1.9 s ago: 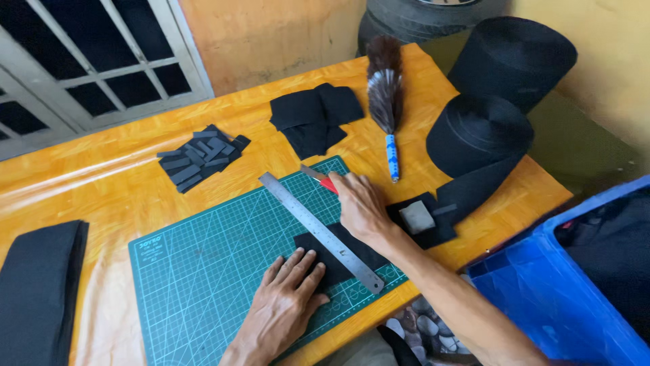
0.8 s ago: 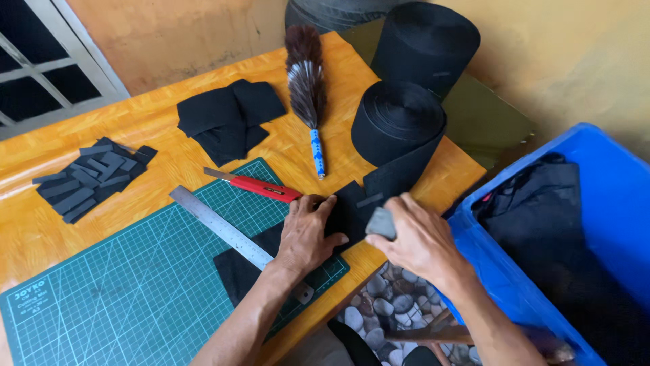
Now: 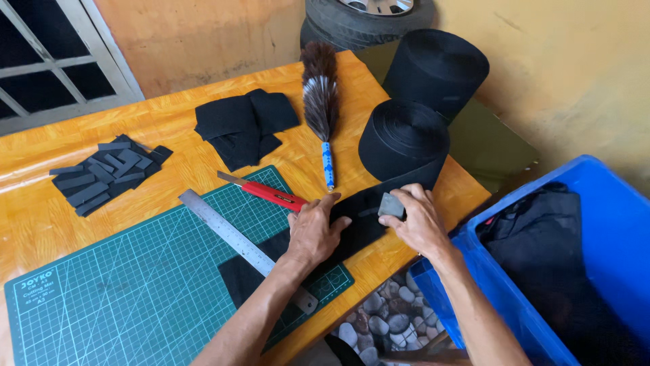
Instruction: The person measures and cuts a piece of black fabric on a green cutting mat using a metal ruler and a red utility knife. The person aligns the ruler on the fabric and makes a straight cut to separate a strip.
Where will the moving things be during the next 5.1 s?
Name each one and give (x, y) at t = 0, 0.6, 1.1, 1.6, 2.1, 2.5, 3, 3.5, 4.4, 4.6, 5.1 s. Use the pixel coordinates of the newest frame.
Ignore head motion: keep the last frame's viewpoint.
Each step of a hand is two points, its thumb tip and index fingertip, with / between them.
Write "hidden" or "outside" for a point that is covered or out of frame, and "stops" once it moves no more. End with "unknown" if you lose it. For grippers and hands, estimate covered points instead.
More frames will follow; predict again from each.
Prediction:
black fabric strip: (279, 254) (285, 248) (287, 244) (286, 247) (285, 245) (286, 244) (286, 247) (288, 247) (285, 246) (281, 244) (322, 228)
left hand: (346, 223)/(338, 196) (359, 207)/(352, 203) (354, 205)/(351, 195) (368, 227)/(356, 203) (368, 232)/(355, 203) (353, 211)/(355, 207) (347, 211)/(351, 212) (340, 211)/(344, 207) (339, 198)/(338, 194) (347, 201)/(341, 177) (309, 279)/(256, 201)
right hand: (383, 219)/(392, 194) (380, 202)/(385, 193) (379, 202)/(380, 185) (366, 215)/(366, 216) (367, 219)/(363, 211) (363, 220)/(360, 215) (363, 222)/(362, 218) (362, 221)/(366, 221) (361, 199)/(366, 204) (356, 214)/(367, 211) (382, 199)/(371, 192)

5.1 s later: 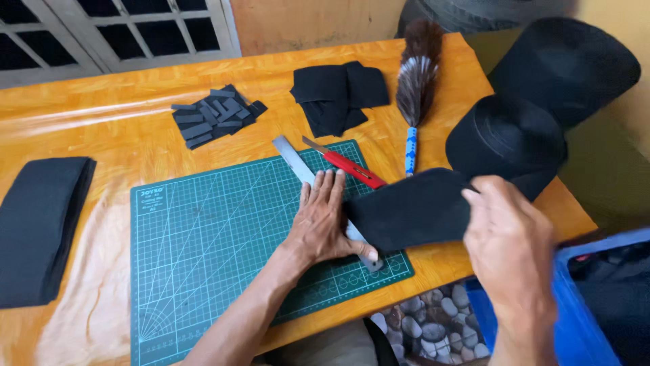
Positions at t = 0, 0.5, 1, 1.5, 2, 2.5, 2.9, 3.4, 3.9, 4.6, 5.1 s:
black fabric strip: (406, 211) (417, 214) (204, 285) (204, 282) (210, 279) (220, 273) (230, 273) (222, 277) (218, 278) (219, 281) (220, 284)
left hand: (376, 259)/(340, 171) (301, 236)/(310, 199) (164, 342)/(99, 298) (138, 332)/(76, 303) (117, 344)/(103, 297) (128, 313)/(91, 283) (152, 324)/(141, 304) (122, 323)/(129, 302) (133, 314)/(134, 290) (136, 316)/(134, 289) (135, 319)/(134, 295)
right hand: (482, 198)/(472, 188) (564, 227)/(576, 236) (271, 223)/(292, 182) (224, 301)/(234, 257) (230, 303)/(244, 263) (243, 301)/(265, 258) (254, 297)/(281, 253) (179, 318)/(151, 283) (177, 319)/(152, 283) (250, 305)/(244, 258) (254, 306)/(250, 258)

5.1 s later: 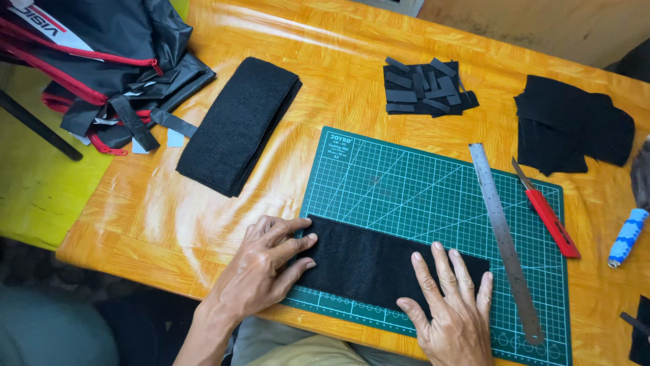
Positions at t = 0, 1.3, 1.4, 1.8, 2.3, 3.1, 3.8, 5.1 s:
right hand: (399, 303)/(413, 255) (397, 300)/(410, 253) (396, 301)/(411, 254) (395, 297)/(412, 250) (377, 285)/(412, 257) (399, 300)/(430, 256) (422, 300)/(449, 259) (431, 295)/(454, 258)

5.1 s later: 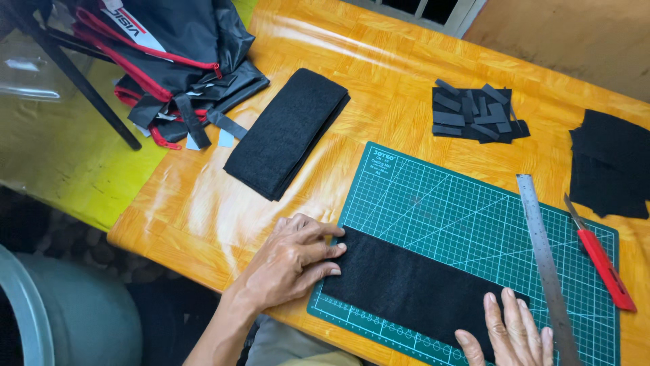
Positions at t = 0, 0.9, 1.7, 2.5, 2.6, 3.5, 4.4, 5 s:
left hand: (340, 270)/(345, 253) (345, 276)/(348, 252) (345, 275)/(351, 255) (346, 277)/(349, 251) (343, 278)/(344, 253) (348, 272)/(346, 251) (326, 279)/(330, 250) (348, 273)/(349, 249)
right hand: (460, 329)/(489, 293) (461, 332)/(499, 297) (494, 342)/(511, 309) (497, 358)/(501, 309) (499, 357)/(503, 310) (497, 361)/(500, 311) (491, 365)/(503, 312) (489, 361)/(497, 314)

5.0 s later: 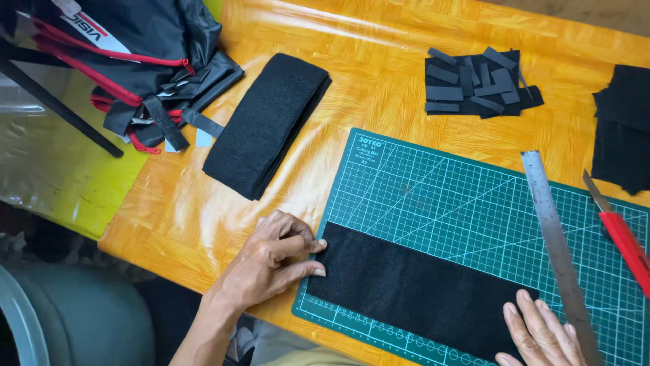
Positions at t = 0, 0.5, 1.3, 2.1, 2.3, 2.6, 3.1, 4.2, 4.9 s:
right hand: (496, 355)/(503, 305) (508, 357)/(510, 304) (501, 348)/(505, 302) (493, 340)/(509, 303) (462, 310)/(513, 303) (463, 316)/(507, 287) (469, 313)/(507, 289) (477, 311)/(508, 288) (481, 306)/(513, 288)

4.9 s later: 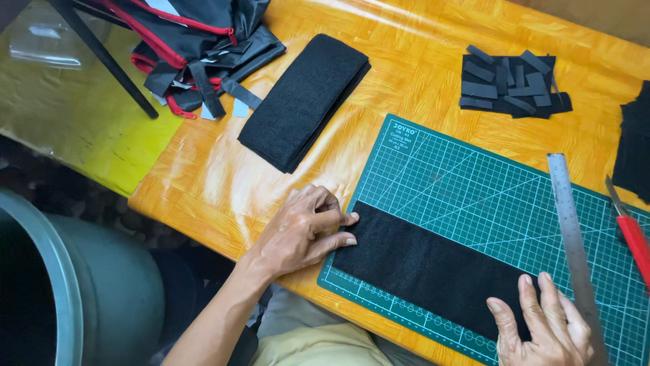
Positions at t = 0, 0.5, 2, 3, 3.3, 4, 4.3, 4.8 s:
black fabric strip: (432, 272) (450, 280) (436, 273) (441, 275) (442, 274) (436, 276) (440, 275) (440, 270)
left hand: (354, 242)/(354, 222) (366, 241)/(371, 219) (349, 241)/(352, 220) (356, 240)/(362, 215) (354, 240)/(361, 216) (349, 241)/(358, 215) (351, 239)/(366, 210) (514, 320)/(528, 302)
right hand: (494, 293)/(526, 278) (499, 309)/(537, 293) (479, 311)/(507, 276) (496, 305)/(508, 281) (480, 321)/(506, 282) (482, 327)/(514, 285) (479, 325)/(519, 284) (490, 328)/(526, 290)

